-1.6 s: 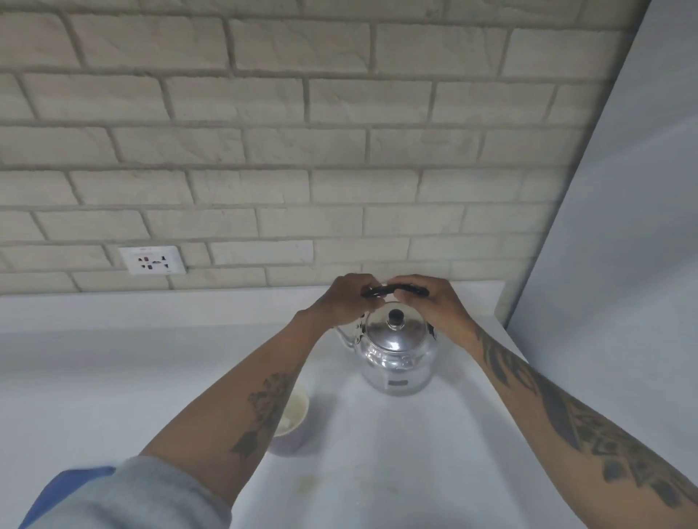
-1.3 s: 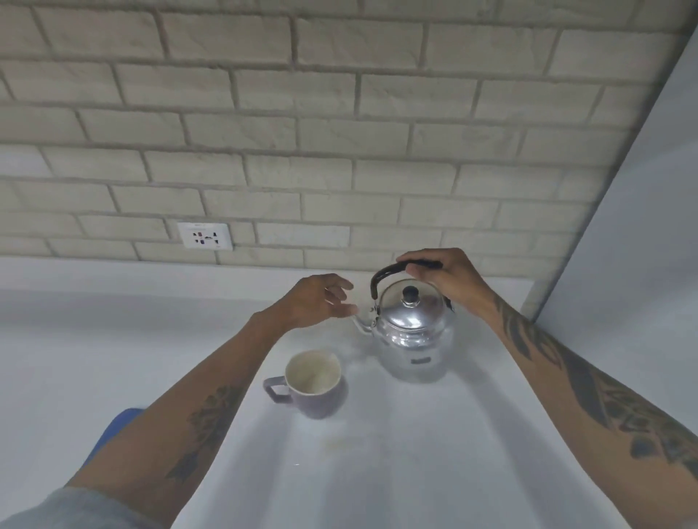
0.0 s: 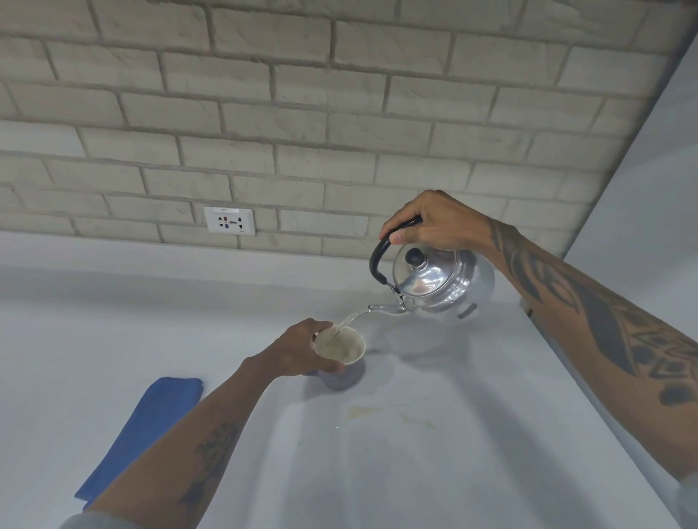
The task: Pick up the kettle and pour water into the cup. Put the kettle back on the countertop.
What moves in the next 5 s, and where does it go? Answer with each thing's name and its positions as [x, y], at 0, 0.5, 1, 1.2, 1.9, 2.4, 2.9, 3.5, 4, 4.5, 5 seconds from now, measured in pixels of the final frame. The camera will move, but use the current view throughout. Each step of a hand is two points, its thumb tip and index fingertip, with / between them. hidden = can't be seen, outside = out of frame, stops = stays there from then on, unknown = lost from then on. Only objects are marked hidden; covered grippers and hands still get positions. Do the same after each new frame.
silver kettle with black handle: [438, 279] [444, 273] [446, 270] [445, 268] [447, 267] [447, 270] [434, 312] [438, 294] [466, 303] [458, 309] [449, 314]
left hand: [346, 371]/[341, 336] [344, 370]/[340, 336] [344, 369]/[339, 335] [344, 369]/[339, 336] [345, 369]/[340, 331] [344, 370]/[340, 334] [350, 343]/[337, 294] [437, 239]/[435, 224] [463, 243]/[457, 244] [457, 262]/[456, 263] [452, 267]/[448, 268]
right hand: [392, 238]/[380, 235] [394, 236]/[384, 233] [395, 233]/[384, 233] [393, 233]/[384, 233] [391, 236]/[382, 235] [394, 236]/[385, 235] [422, 249]/[413, 241] [452, 224]/[447, 222] [480, 246]/[483, 247] [470, 264]/[472, 264] [465, 269]/[465, 271]

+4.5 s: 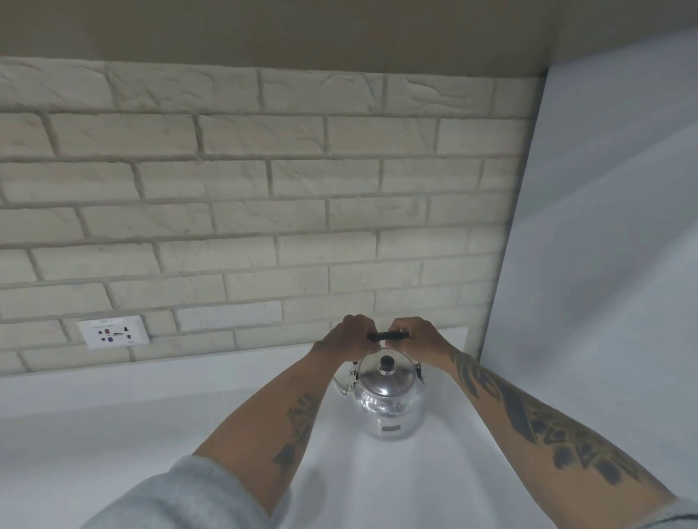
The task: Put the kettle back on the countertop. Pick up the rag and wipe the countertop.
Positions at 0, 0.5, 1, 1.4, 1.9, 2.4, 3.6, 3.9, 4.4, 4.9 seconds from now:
left hand: [375, 346]/[374, 346] [375, 347]/[372, 347] [346, 331]/[348, 315] [192, 410]/[192, 372] outside outside outside outside outside outside
right hand: [390, 345]/[392, 345] [390, 346]/[390, 349] [388, 341]/[379, 332] [237, 391]/[234, 369] outside outside outside outside outside outside

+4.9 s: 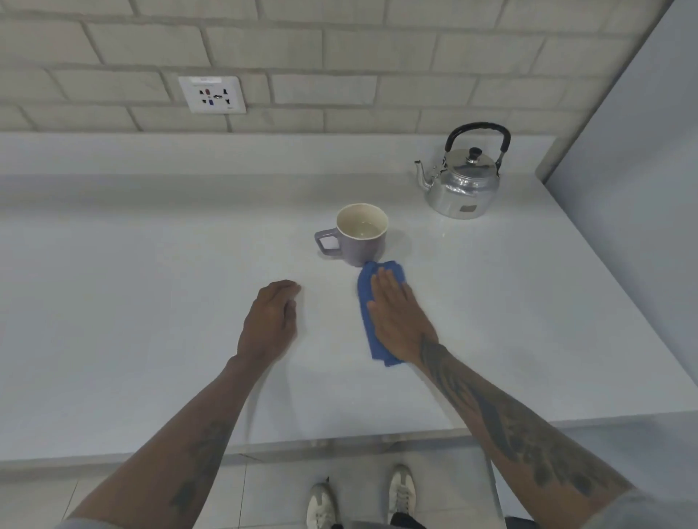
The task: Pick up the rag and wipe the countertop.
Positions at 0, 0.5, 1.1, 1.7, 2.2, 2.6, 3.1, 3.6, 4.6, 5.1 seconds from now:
folded blue rag: [384, 313] [375, 315] [322, 309] [448, 259] [481, 281] [431, 286] [440, 295] [450, 293] [423, 254] [235, 297]
left hand: [287, 305]/[298, 288] [286, 304]/[294, 286] [284, 304]/[289, 287] [287, 303]/[292, 284] [287, 303]/[294, 284] [289, 303]/[295, 284] [347, 296]/[349, 272] [437, 300]/[420, 290] [413, 299]/[403, 285] [264, 333]/[245, 327]
right hand: [377, 304]/[383, 287] [366, 305]/[377, 291] [318, 297]/[326, 278] [440, 249]/[454, 237] [467, 269]/[476, 258] [420, 276]/[421, 251] [416, 274]/[421, 254] [436, 255]/[434, 245] [406, 218]/[414, 213] [254, 241]/[259, 224]

